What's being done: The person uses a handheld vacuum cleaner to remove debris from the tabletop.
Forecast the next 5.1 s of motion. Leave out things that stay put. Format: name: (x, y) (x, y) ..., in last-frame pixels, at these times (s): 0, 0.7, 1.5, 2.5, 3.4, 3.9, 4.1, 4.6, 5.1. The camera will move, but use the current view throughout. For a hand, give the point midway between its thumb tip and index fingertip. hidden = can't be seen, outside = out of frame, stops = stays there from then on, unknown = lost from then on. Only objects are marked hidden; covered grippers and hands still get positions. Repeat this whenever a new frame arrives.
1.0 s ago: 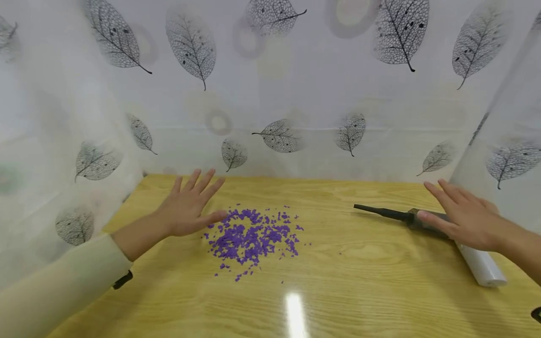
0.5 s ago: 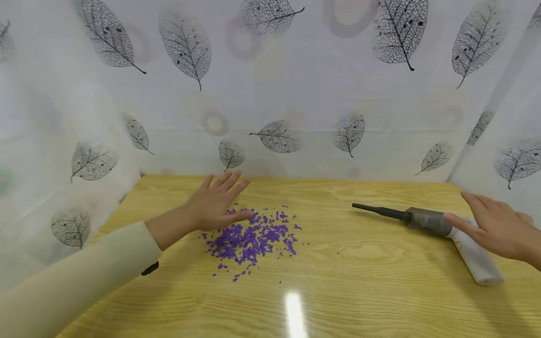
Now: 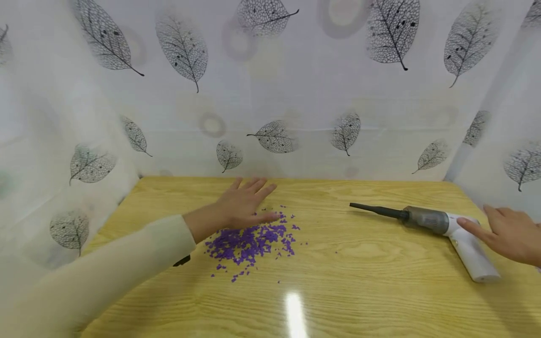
white handheld vacuum cleaner with black nozzle: (432, 221) (432, 221) (432, 222) (423, 215) (341, 186) (316, 181) (313, 184) (314, 183) (318, 184)
left hand: (276, 200) (332, 200) (359, 212) (345, 215) (278, 184) (252, 188) stops
right hand: (478, 215) (476, 246) (459, 247) (447, 239) (364, 209) (340, 201) (336, 204) (339, 202) (345, 203)

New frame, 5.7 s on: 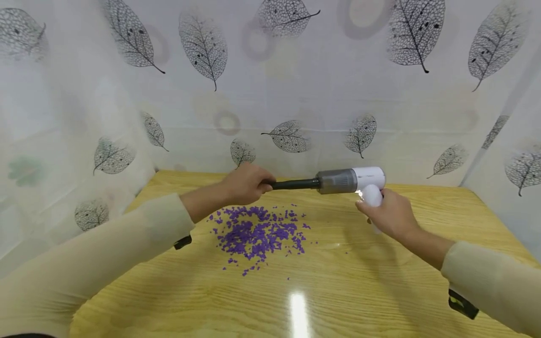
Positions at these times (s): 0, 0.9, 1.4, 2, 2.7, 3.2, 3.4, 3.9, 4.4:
white handheld vacuum cleaner with black nozzle: (344, 181) (398, 205) (420, 213) (443, 226) (434, 227) (422, 217) (417, 214) (407, 206) (397, 208)
left hand: (274, 189) (318, 208) (337, 216) (361, 239) (363, 250) (353, 237) (350, 231) (342, 224) (336, 232)
right hand: (364, 203) (411, 222) (438, 233) (466, 243) (457, 243) (446, 235) (441, 231) (430, 222) (419, 221)

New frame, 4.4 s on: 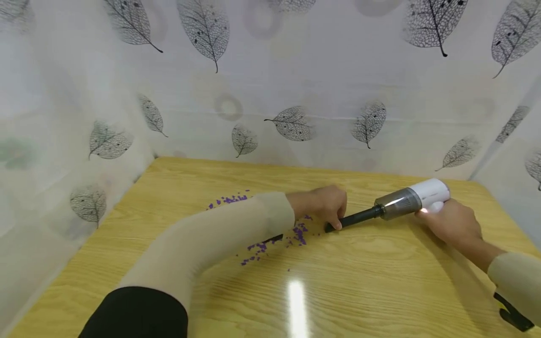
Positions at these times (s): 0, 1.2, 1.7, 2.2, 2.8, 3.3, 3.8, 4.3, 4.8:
white handheld vacuum cleaner with black nozzle: (405, 202) (396, 202) (390, 202) (386, 203) (379, 202) (381, 198) (384, 194) (386, 186) (376, 179)
left hand: (340, 226) (332, 233) (328, 235) (324, 235) (318, 232) (319, 227) (324, 217) (324, 205) (317, 196)
right hand: (427, 215) (418, 214) (411, 211) (408, 213) (403, 212) (403, 210) (404, 205) (406, 201) (397, 192)

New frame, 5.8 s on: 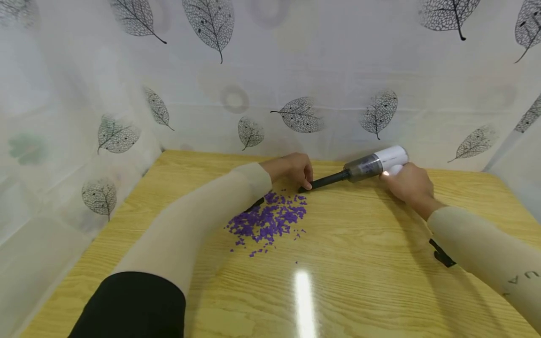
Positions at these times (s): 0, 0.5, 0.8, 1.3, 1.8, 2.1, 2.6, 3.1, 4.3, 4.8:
white handheld vacuum cleaner with black nozzle: (369, 165) (363, 165) (358, 164) (351, 164) (344, 163) (340, 163) (334, 162) (330, 162) (319, 162) (315, 162)
left hand: (311, 186) (304, 186) (300, 186) (294, 186) (287, 186) (285, 185) (279, 185) (275, 184) (263, 187) (259, 186)
right hand: (390, 178) (385, 177) (381, 176) (374, 175) (367, 173) unknown

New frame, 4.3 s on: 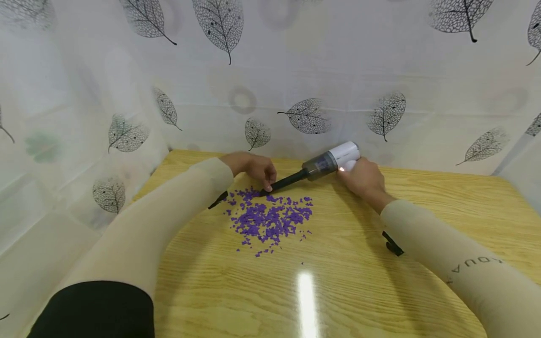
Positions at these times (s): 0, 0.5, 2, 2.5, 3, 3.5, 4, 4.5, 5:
white handheld vacuum cleaner with black nozzle: (325, 163) (321, 163) (309, 162) (305, 162) (310, 161) (328, 163) (351, 165) (387, 168) (381, 168)
left hand: (269, 188) (265, 187) (253, 189) (250, 188) (254, 186) (270, 185) (292, 187) (323, 190) (322, 194)
right hand: (348, 172) (344, 172) (332, 170) (327, 170) (332, 171) (350, 172) (372, 176) (406, 182) (402, 179)

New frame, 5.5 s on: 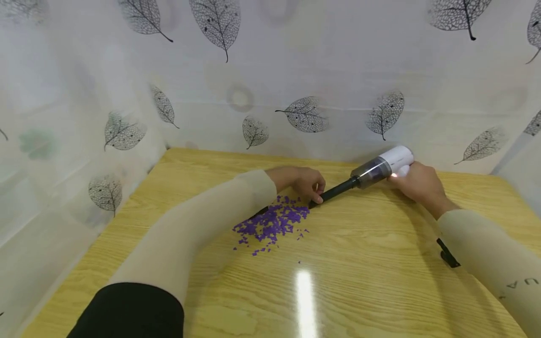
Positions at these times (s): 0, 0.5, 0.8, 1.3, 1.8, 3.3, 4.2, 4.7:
white handheld vacuum cleaner with black nozzle: (377, 170) (373, 173) (370, 176) (365, 180) (357, 184) (340, 191) (324, 194) (318, 199)
left hand: (319, 199) (318, 206) (316, 212) (313, 220) (307, 228) (286, 234) (268, 233) (258, 233)
right hand: (397, 178) (394, 178) (391, 180) (385, 182) (377, 184) (358, 190) (344, 193) (342, 198)

